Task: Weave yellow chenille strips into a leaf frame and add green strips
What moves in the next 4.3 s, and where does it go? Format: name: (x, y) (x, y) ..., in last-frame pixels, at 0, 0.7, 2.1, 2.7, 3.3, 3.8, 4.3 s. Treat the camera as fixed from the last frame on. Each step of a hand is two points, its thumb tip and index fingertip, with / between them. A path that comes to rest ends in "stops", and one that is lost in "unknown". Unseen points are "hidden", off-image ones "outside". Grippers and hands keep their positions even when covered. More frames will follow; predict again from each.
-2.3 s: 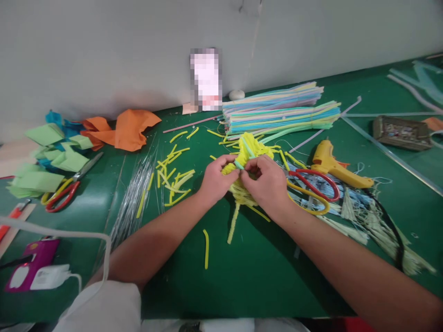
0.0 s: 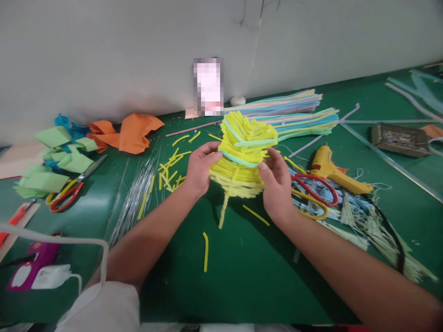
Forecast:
yellow chenille leaf with green strips: (241, 159) (234, 184) hidden (226, 176) stops
scissors with red and yellow handles: (306, 191) (306, 191) (306, 191) (306, 191) (293, 185) (306, 185) (296, 177)
left hand: (222, 154)/(222, 147) (236, 165)/(236, 161) unknown
right hand: (260, 164)/(264, 149) (249, 168)/(247, 163) (257, 170)/(255, 161) (319, 145)/(314, 132) (306, 198)/(309, 184) (317, 199)/(311, 179) (298, 192)/(300, 169)

